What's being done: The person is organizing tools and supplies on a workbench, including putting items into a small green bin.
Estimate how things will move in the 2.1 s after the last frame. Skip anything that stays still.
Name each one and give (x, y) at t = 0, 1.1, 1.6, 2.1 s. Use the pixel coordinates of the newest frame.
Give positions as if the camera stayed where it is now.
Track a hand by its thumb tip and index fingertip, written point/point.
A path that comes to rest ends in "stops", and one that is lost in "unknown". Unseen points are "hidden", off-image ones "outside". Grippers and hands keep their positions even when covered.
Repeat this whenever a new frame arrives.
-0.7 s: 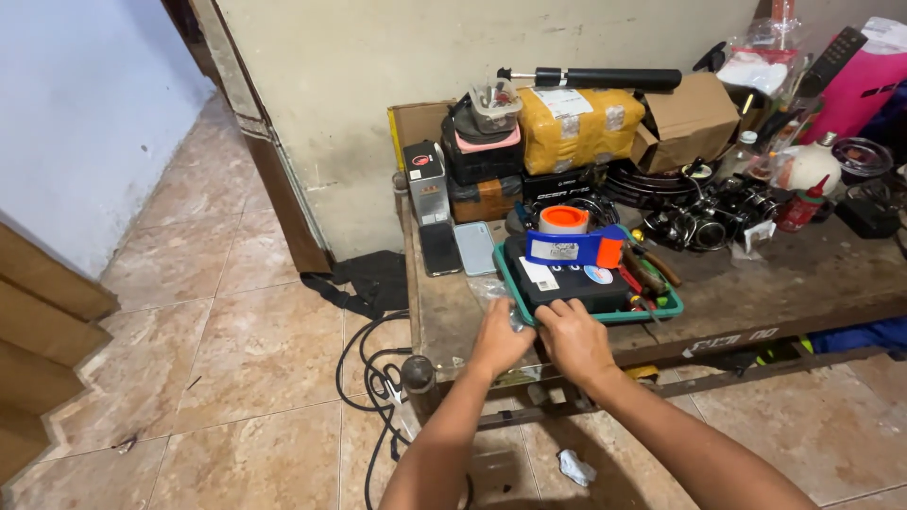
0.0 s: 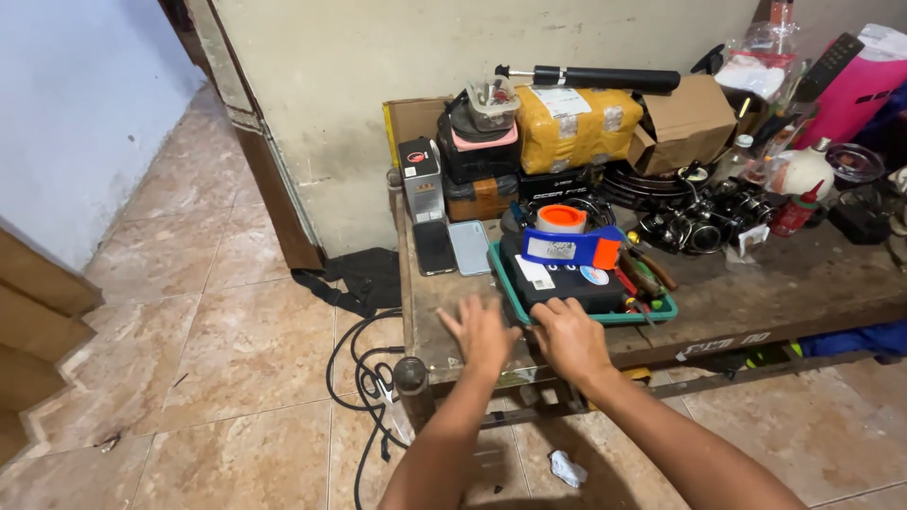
left hand: (520, 335)/(508, 309) (505, 338)/(490, 299) (457, 309)/(450, 285) (354, 355)/(344, 345)
right hand: (535, 326)/(538, 320) (537, 343)/(521, 320) (484, 329)/(474, 311) (358, 359)/(354, 339)

